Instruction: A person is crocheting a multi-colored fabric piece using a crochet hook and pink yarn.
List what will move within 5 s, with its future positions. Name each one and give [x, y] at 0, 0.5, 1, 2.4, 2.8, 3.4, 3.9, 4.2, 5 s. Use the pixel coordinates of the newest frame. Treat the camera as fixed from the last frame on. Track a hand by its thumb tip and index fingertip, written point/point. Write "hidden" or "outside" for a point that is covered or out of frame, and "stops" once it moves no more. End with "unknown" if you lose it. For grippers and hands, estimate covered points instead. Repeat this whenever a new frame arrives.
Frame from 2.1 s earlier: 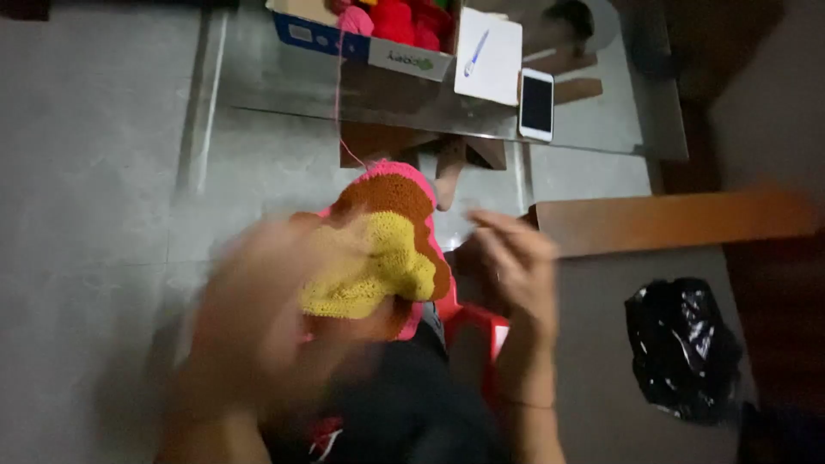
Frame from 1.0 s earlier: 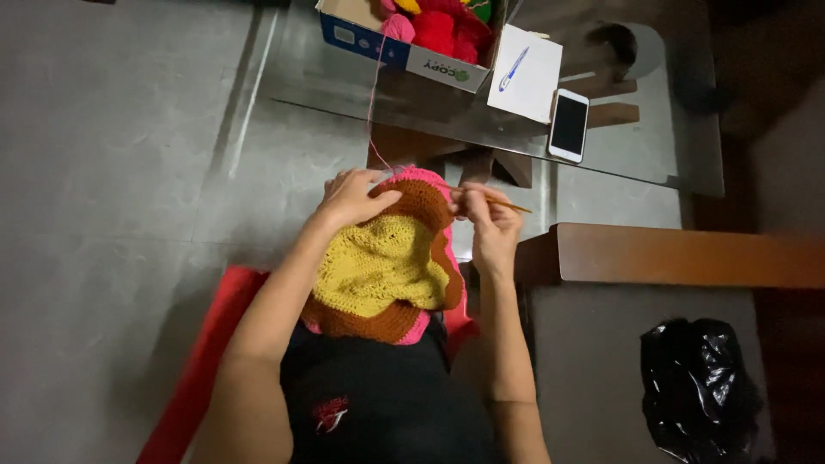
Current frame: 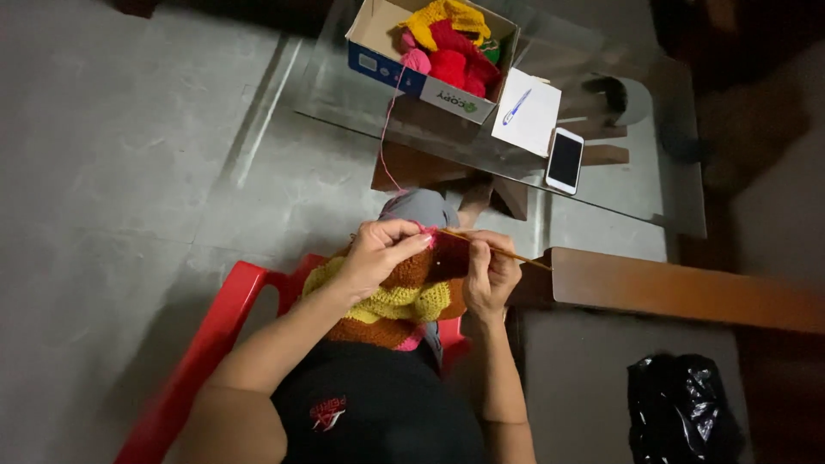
orange crochet hook: [496, 249] [473, 264] [489, 249] [500, 275] [498, 297] [482, 258] [507, 283] [498, 244] [457, 298]
yellow, brown and pink crocheted piece: [393, 290] [395, 295] [391, 299] [390, 286] [387, 290] [394, 304] [397, 304] [400, 304] [394, 310]
pink yarn: [383, 135] [383, 135] [380, 138] [391, 160] [381, 142] [391, 156] stops
left hand: [433, 242]/[432, 240] [436, 247]/[435, 241] [427, 260]/[460, 207] [395, 244]/[377, 253] [411, 210]/[411, 184] [451, 277]/[457, 201] [448, 278]/[448, 219] [439, 275]/[446, 227] [436, 256]/[443, 213]
right hand: [473, 237]/[464, 232] [446, 243]/[440, 233] [482, 244]/[469, 244] [481, 258]/[477, 247] [458, 265]/[455, 258] [494, 257]/[478, 254] [476, 255]/[471, 250] [502, 239]/[484, 240] [435, 260]/[435, 258]

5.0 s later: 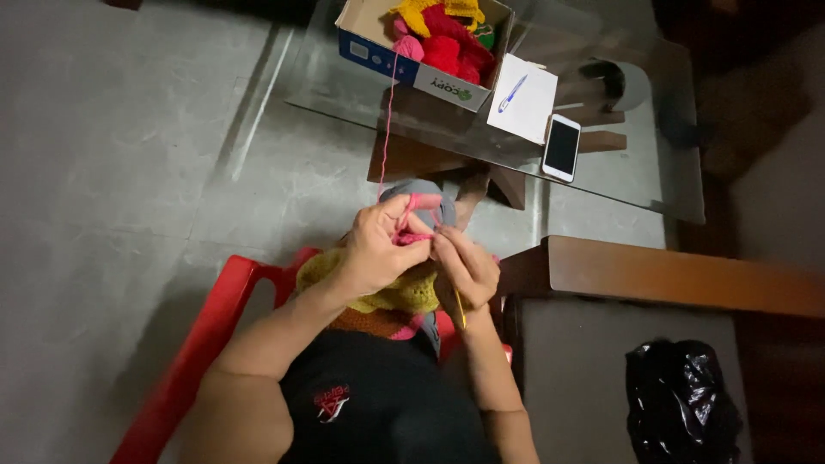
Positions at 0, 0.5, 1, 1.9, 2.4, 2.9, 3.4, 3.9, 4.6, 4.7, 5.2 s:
orange crochet hook: [454, 286] [490, 283] [486, 285] [492, 253] [500, 261] [496, 265] [502, 265] [476, 271] [498, 279] [501, 270] [494, 241]
left hand: [432, 244]/[439, 201] [434, 249]/[419, 173] [422, 243]/[400, 150] [423, 214]/[429, 167] [444, 243]/[392, 156] [434, 248]/[415, 160] [448, 261]/[434, 177] [445, 257]/[448, 186] [419, 245]/[442, 188] [422, 246]/[443, 190] [453, 252]/[454, 189]
right hand: [432, 247]/[432, 246] [459, 263]/[451, 249] [472, 269]/[461, 262] [495, 245]/[479, 243] [470, 247]/[463, 235] [488, 263]/[473, 246] [506, 265]/[488, 257] [471, 279]/[465, 258] [515, 286]/[493, 272] [524, 273]/[500, 265] [521, 243]/[503, 240]

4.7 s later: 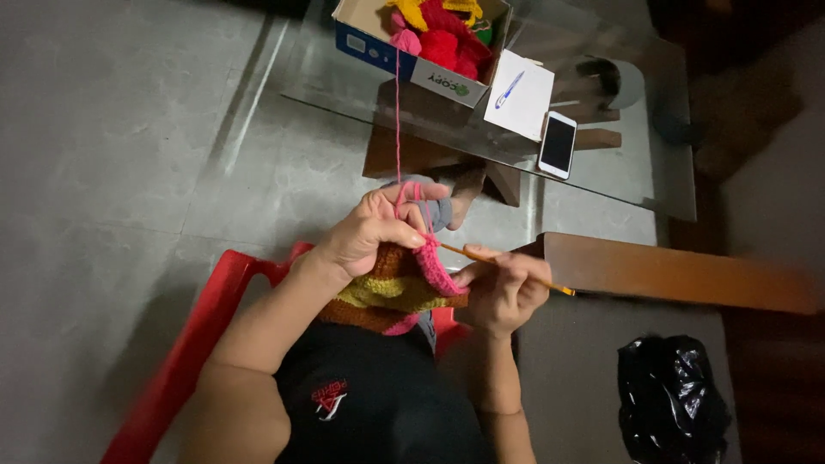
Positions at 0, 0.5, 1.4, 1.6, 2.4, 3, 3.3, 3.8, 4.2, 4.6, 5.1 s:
orange crochet hook: [503, 267] [494, 239] [503, 273] [504, 273] [499, 235] [494, 243] [505, 238] [514, 240] [485, 259] [503, 243] [482, 256]
yellow, brown and pink crocheted piece: [393, 285] [401, 289] [395, 286] [396, 287] [405, 284] [405, 280] [408, 279] [410, 282] [406, 291] stops
pink yarn: [398, 139] [402, 135] [403, 137] [404, 137] [405, 135] [408, 129] [430, 143] [423, 140] [411, 137] stops
left hand: [424, 243]/[445, 187] [455, 249]/[455, 186] [429, 236]/[458, 203] [431, 247]/[462, 202] [453, 250]/[453, 168] [436, 201]/[440, 196] [450, 224]/[472, 230] [420, 213]/[453, 188] [457, 265]/[434, 160] [448, 266]/[450, 184] [444, 250]/[443, 183]
right hand: [525, 270]/[501, 262] [521, 241]/[503, 238] [514, 276]/[498, 267] [516, 279]/[500, 270] [523, 234]/[505, 231] [524, 228]/[502, 229] [534, 239]/[523, 234] [546, 247]/[521, 232] [484, 259]/[478, 247] [531, 240]/[507, 233] [489, 276]/[477, 271]

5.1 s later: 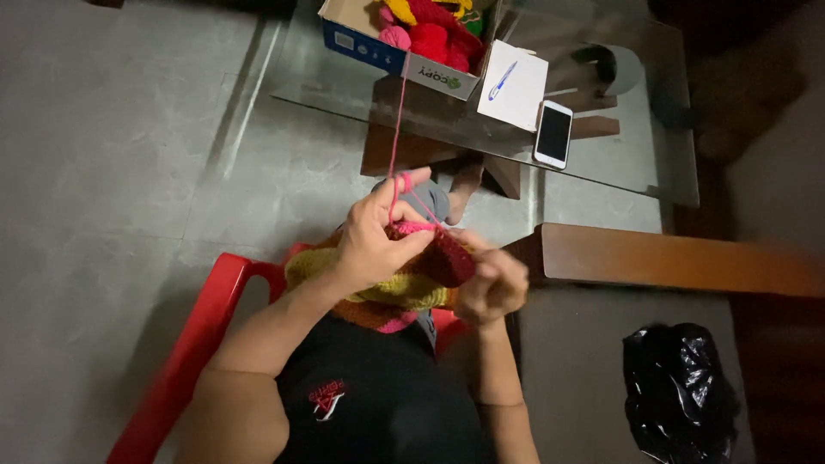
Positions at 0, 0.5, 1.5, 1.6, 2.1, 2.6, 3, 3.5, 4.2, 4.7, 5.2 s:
orange crochet hook: [470, 249] [483, 279] [487, 247] [486, 244] [492, 245] [472, 264] [501, 268] [494, 246] [477, 269] [490, 262] [502, 272]
pink yarn: [396, 135] [394, 134] [401, 136] [408, 136] [404, 133] [414, 131] [396, 132] [406, 133] [405, 123] stops
left hand: [433, 244]/[430, 177] [426, 237]/[429, 185] [446, 249]/[453, 194] [447, 253]/[450, 206] [399, 242]/[422, 188] [450, 248]/[444, 169] [432, 238]/[437, 191] [438, 231]/[446, 215] [453, 259]/[404, 151] [447, 247]/[415, 146] [424, 248]/[432, 156]
right hand: [478, 269]/[467, 264] [489, 278]/[471, 262] [497, 250]/[476, 246] [503, 244]/[487, 239] [522, 238]/[502, 238] [456, 259]/[453, 247] [523, 273]/[500, 262] [519, 244]/[498, 241] [466, 267]/[464, 256] [492, 271]/[480, 249] [520, 279]/[497, 265]

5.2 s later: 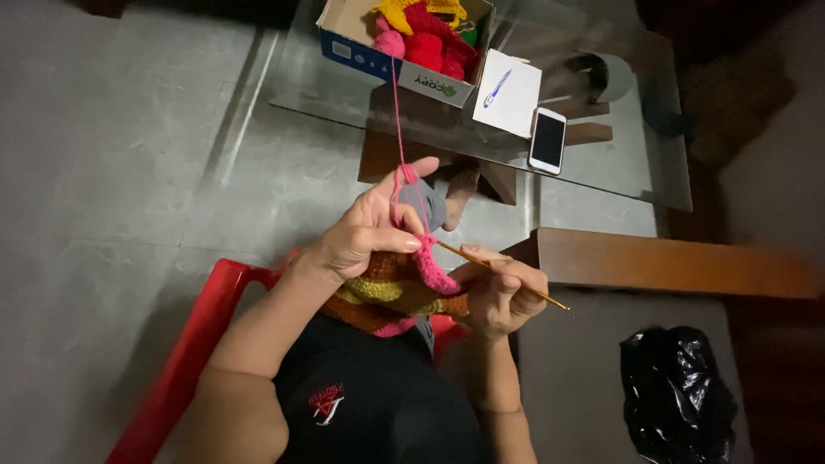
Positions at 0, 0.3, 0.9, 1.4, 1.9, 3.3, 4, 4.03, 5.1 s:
orange crochet hook: [500, 273] [501, 274] [492, 250] [473, 242] [491, 246] [464, 277] [483, 262] [481, 262] [498, 265]
left hand: [423, 250]/[430, 161] [431, 258]/[443, 174] [454, 257]/[428, 160] [447, 253]/[419, 160] [449, 268]/[442, 182] [441, 255]/[442, 188] [441, 252]/[429, 169] [443, 253]/[423, 162] [436, 253]/[436, 178]
right hand: [518, 280]/[496, 267] [519, 277]/[501, 270] [506, 252]/[489, 243] [472, 250]/[468, 237] [516, 245]/[494, 239] [442, 283]/[450, 270] [481, 258]/[469, 245] [468, 256]/[459, 242] [505, 266]/[479, 258]

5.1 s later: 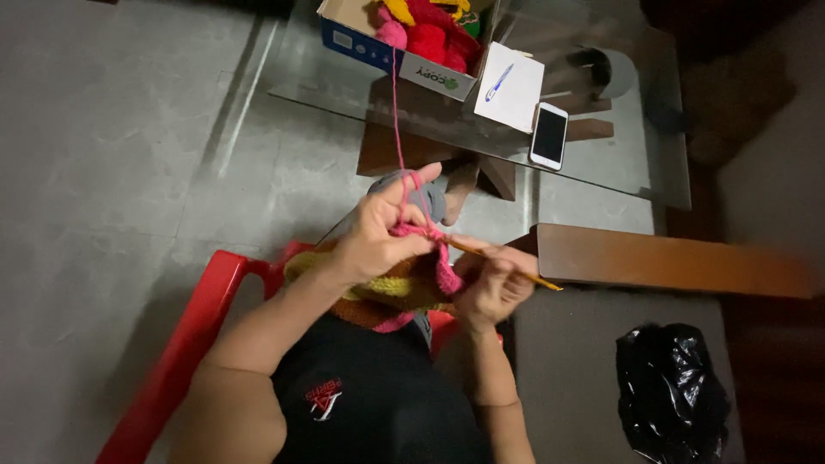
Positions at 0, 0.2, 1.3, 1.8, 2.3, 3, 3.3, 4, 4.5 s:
orange crochet hook: [500, 262] [474, 258] [503, 263] [501, 251] [503, 255] [502, 239] [489, 249] [493, 239] [500, 262]
left hand: [438, 248]/[439, 172] [446, 256]/[439, 177] [423, 248]/[447, 199] [442, 256]/[449, 179] [418, 251]/[454, 220] [407, 211]/[409, 214] [395, 261]/[427, 221] [437, 257]/[443, 187] [437, 242]/[442, 188]
right hand: [507, 262]/[481, 254] [459, 248]/[457, 237] [528, 267]/[502, 260] [523, 255]/[501, 247] [530, 253]/[507, 251] [525, 234]/[502, 235] [516, 242]/[490, 242] [521, 237]/[498, 232] [513, 271]/[500, 260]

